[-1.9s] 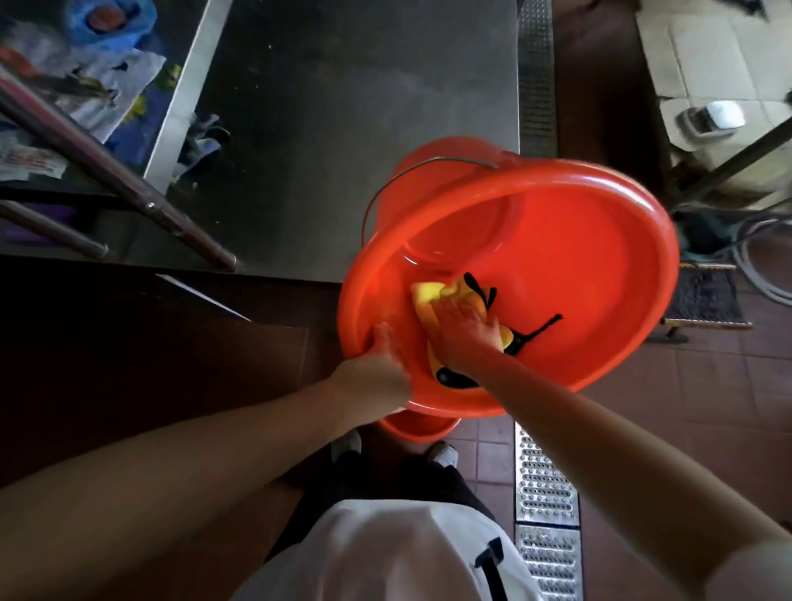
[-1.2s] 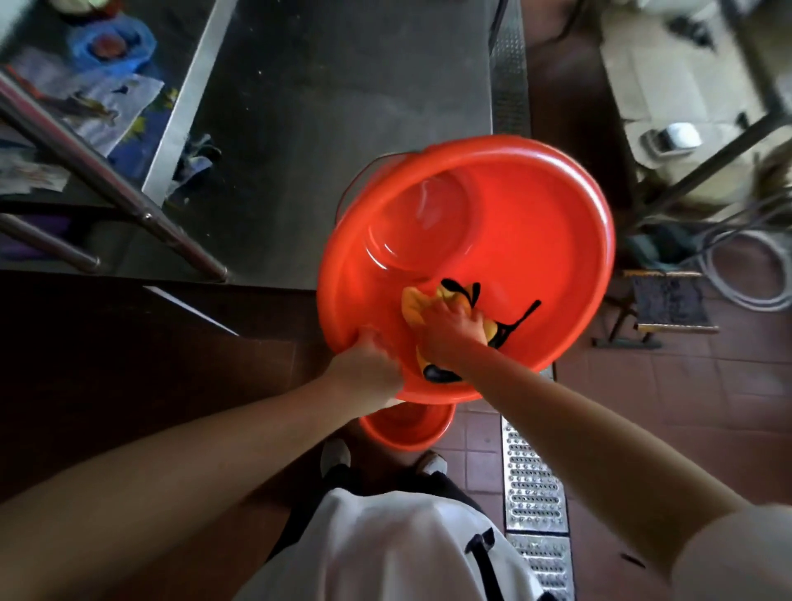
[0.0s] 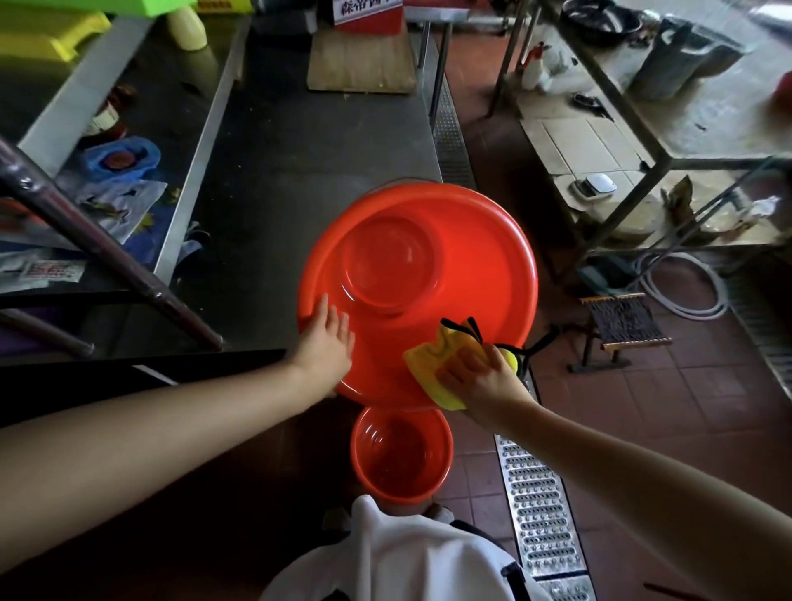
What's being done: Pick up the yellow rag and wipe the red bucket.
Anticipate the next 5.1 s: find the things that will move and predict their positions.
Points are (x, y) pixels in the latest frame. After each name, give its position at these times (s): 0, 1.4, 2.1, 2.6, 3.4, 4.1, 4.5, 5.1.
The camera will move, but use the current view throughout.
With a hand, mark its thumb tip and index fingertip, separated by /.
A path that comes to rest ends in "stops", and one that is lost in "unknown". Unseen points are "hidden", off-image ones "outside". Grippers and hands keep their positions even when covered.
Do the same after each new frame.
large red bucket with wire handle: (418, 292) (444, 314) (437, 312) (435, 312) (447, 317) (445, 311) (448, 304) (434, 307)
yellow rag with black trim: (455, 366) (456, 352) (418, 355) (409, 345) (433, 355) (443, 378) (428, 337) (438, 369)
left hand: (344, 377)/(355, 323) (383, 411)/(376, 387) (380, 431)/(367, 393) (375, 446)/(360, 396) (373, 411)/(369, 383) (395, 419)/(383, 377) (390, 424)/(379, 396) (377, 445)/(364, 415)
right hand: (477, 407)/(459, 384) (438, 363)/(436, 340) (396, 362)/(395, 343) (390, 345)/(387, 332) (410, 360)/(412, 349) (420, 383)/(421, 360) (415, 343)/(408, 334) (404, 396)/(407, 353)

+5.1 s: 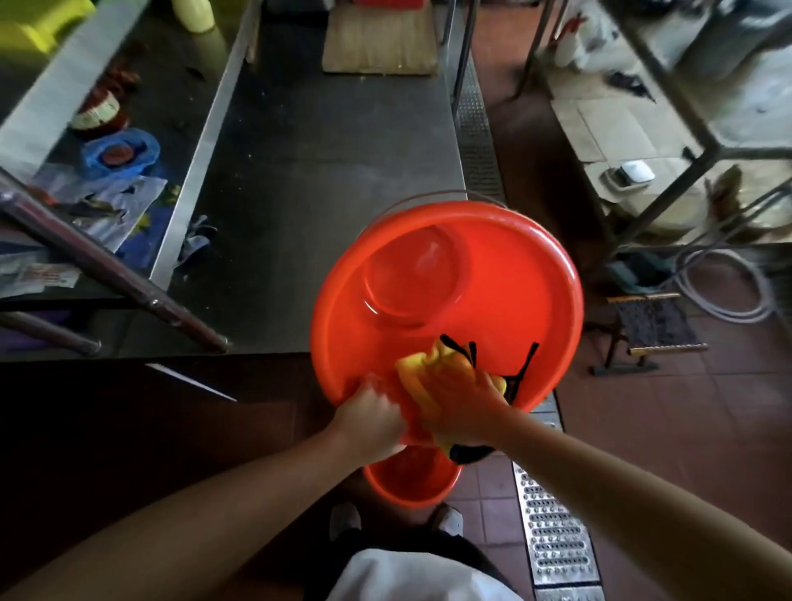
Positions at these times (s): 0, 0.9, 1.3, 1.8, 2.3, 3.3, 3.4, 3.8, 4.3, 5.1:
large red bucket with wire handle: (445, 320) (423, 295) (435, 316) (452, 324) (455, 323) (447, 309) (447, 313) (451, 323) (463, 324) (468, 335)
yellow rag with black trim: (448, 387) (455, 372) (467, 370) (463, 361) (458, 345) (433, 352) (440, 370) (463, 415) (444, 359) (463, 419)
left hand: (379, 469)/(366, 435) (416, 430)/(389, 380) (408, 440)/(385, 384) (386, 427)/(380, 400) (391, 418)/(392, 384) (384, 455)/(370, 425) (391, 465)/(371, 431) (406, 460)/(394, 419) (386, 470)/(378, 429) (401, 460)/(389, 415)
right hand: (410, 416)/(415, 366) (470, 426)/(447, 383) (444, 389)/(437, 357) (444, 379)/(435, 346) (441, 350)/(438, 331) (412, 360)/(410, 341) (420, 378)/(417, 350) (428, 435)/(435, 385) (425, 365)/(419, 348) (428, 438)/(432, 396)

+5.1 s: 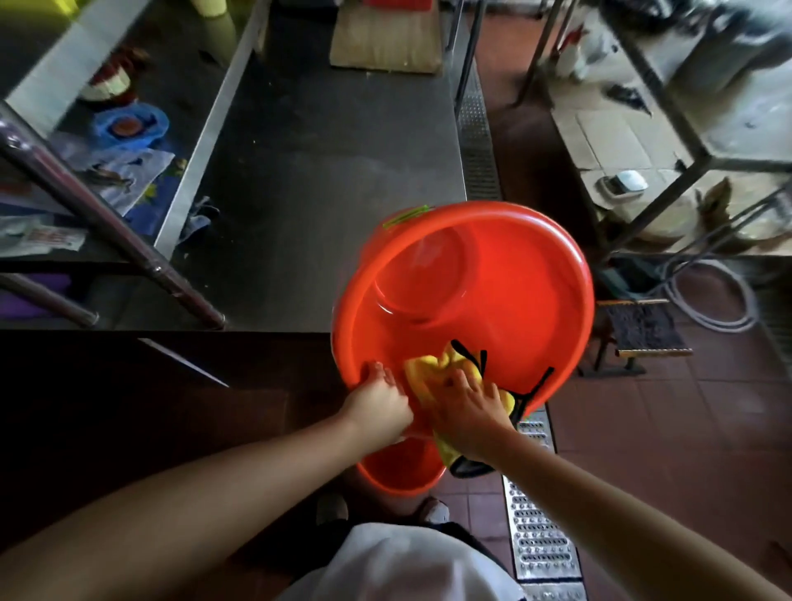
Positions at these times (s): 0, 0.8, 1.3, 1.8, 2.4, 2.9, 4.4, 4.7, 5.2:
large red bucket with wire handle: (462, 316) (404, 283) (411, 286) (427, 305) (437, 320) (442, 322) (446, 316) (442, 306) (458, 300)
yellow rag with black trim: (454, 397) (430, 360) (432, 365) (448, 354) (419, 361) (409, 357) (438, 393) (429, 358) (420, 332)
left hand: (392, 433)/(383, 391) (327, 376)/(339, 321) (392, 411)/(359, 382) (391, 421)/(375, 386) (378, 420)/(370, 398) (372, 406)/(376, 376) (382, 429)/(375, 386) (379, 432)/(368, 405) (388, 424)/(380, 392)
right hand: (419, 413)/(425, 375) (450, 418)/(433, 385) (407, 411)/(411, 368) (423, 370)/(421, 339) (395, 369)/(394, 343) (390, 369)/(384, 341) (413, 398)/(414, 364) (406, 362)/(405, 339) (404, 338)/(400, 336)

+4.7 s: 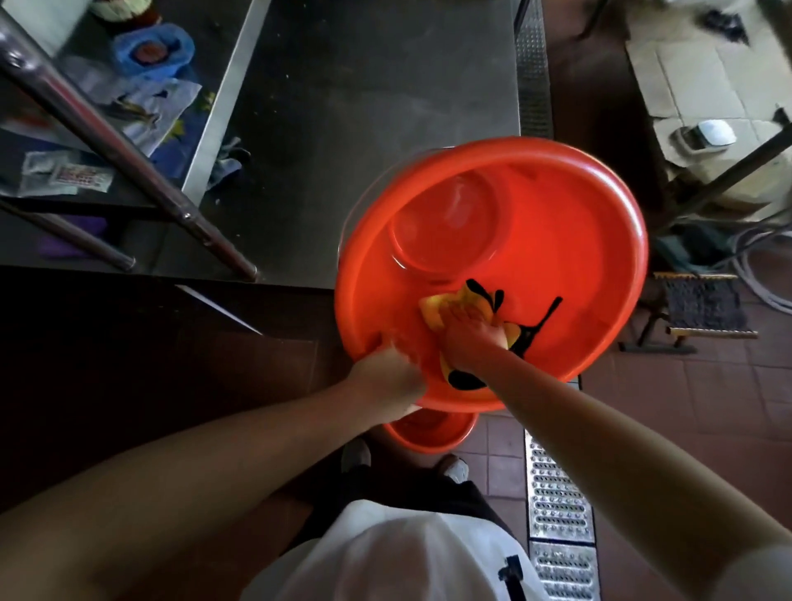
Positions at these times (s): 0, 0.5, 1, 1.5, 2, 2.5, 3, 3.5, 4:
large red bucket with wire handle: (490, 273) (510, 267) (495, 281) (486, 279) (494, 268) (498, 291) (517, 296) (512, 299) (526, 293)
yellow rag with black trim: (468, 327) (459, 298) (473, 380) (494, 360) (495, 364) (500, 343) (476, 338) (474, 322) (477, 305)
left hand: (412, 402)/(401, 373) (422, 395)/(415, 361) (404, 399)/(398, 376) (363, 327)/(379, 301) (449, 401)/(424, 343) (425, 393)/(421, 351) (402, 411)/(403, 376) (398, 394)/(395, 361) (406, 394)/(406, 363)
right hand: (443, 330)/(443, 305) (442, 303)/(437, 301) (434, 430)/(445, 355) (514, 413)/(493, 381) (468, 419)/(474, 366) (472, 355)/(470, 325) (453, 348)/(450, 316) (444, 321)/(450, 303) (454, 297)/(452, 288)

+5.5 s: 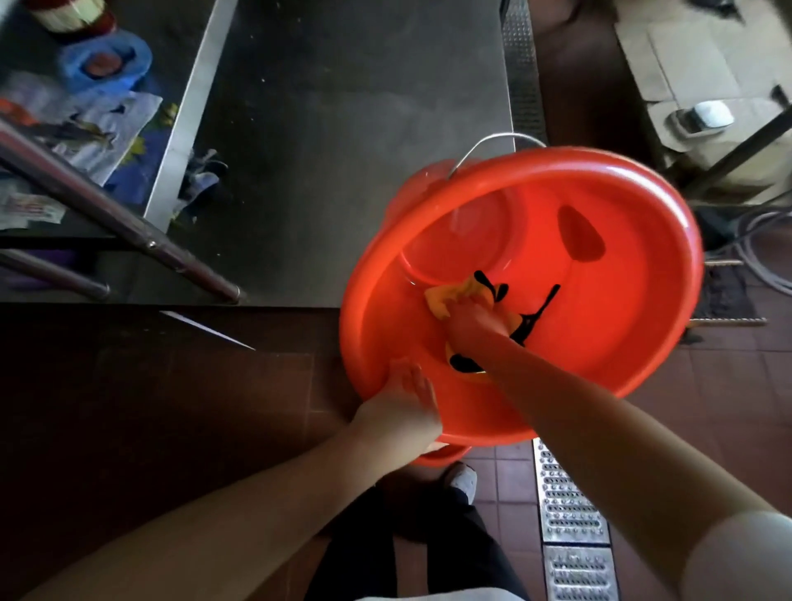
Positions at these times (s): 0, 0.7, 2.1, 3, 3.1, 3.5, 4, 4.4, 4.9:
large red bucket with wire handle: (519, 295) (500, 275) (488, 299) (501, 306) (516, 305) (526, 305) (509, 315) (511, 309) (532, 306)
yellow rag with black trim: (471, 316) (484, 379) (470, 361) (472, 339) (499, 320) (475, 312) (499, 408) (491, 362) (472, 320)
left hand: (395, 420)/(395, 386) (410, 419)/(386, 358) (420, 459)/(392, 409) (414, 433)/(398, 379) (414, 420)/(403, 384) (420, 412)/(413, 366) (437, 434)/(420, 367) (437, 449)/(420, 383) (434, 457)/(402, 396)
right hand: (458, 317)/(449, 309) (491, 468)/(473, 389) (444, 374)/(446, 341) (459, 355)/(448, 334) (465, 339)/(466, 339) (461, 317)/(454, 299) (468, 421)/(469, 380) (463, 365)/(461, 336) (454, 326)/(449, 310)

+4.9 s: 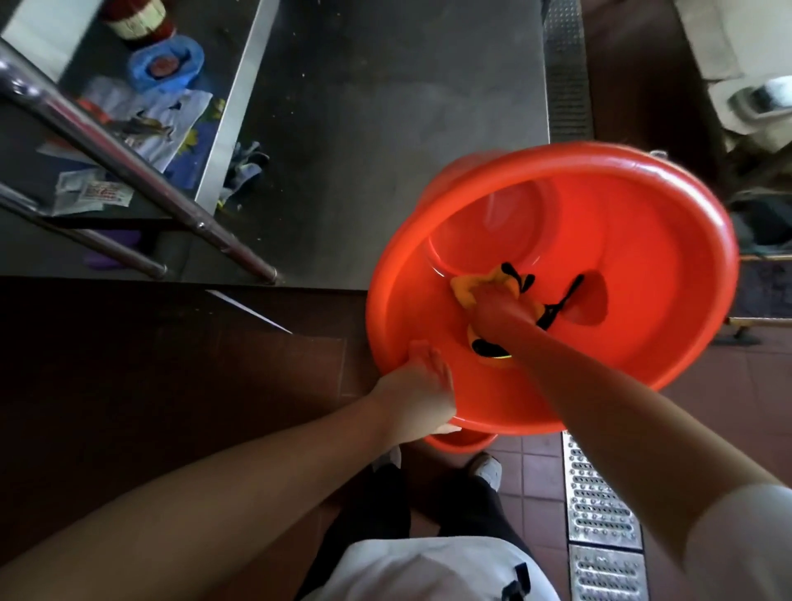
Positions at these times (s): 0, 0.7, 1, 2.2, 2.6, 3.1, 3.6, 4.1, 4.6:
large red bucket with wire handle: (549, 288) (522, 280) (521, 264) (539, 284) (544, 287) (538, 288) (524, 290) (543, 294) (491, 209)
yellow rag with black trim: (494, 305) (524, 371) (533, 360) (539, 315) (522, 310) (511, 327) (517, 364) (499, 312) (467, 237)
left hand: (447, 429)/(420, 371) (409, 393)/(403, 332) (429, 387)/(449, 309) (422, 399)/(414, 358) (419, 399)/(415, 357) (430, 403)/(416, 351) (449, 408)/(437, 343) (437, 409)/(425, 385) (472, 373)/(422, 332)
right hand: (476, 310)/(471, 295) (540, 457)/(515, 384) (554, 434)/(523, 379) (528, 326)/(522, 308) (507, 313)/(499, 300) (488, 335)/(482, 312) (496, 377)/(488, 337) (481, 315)/(478, 301) (479, 218)/(480, 186)

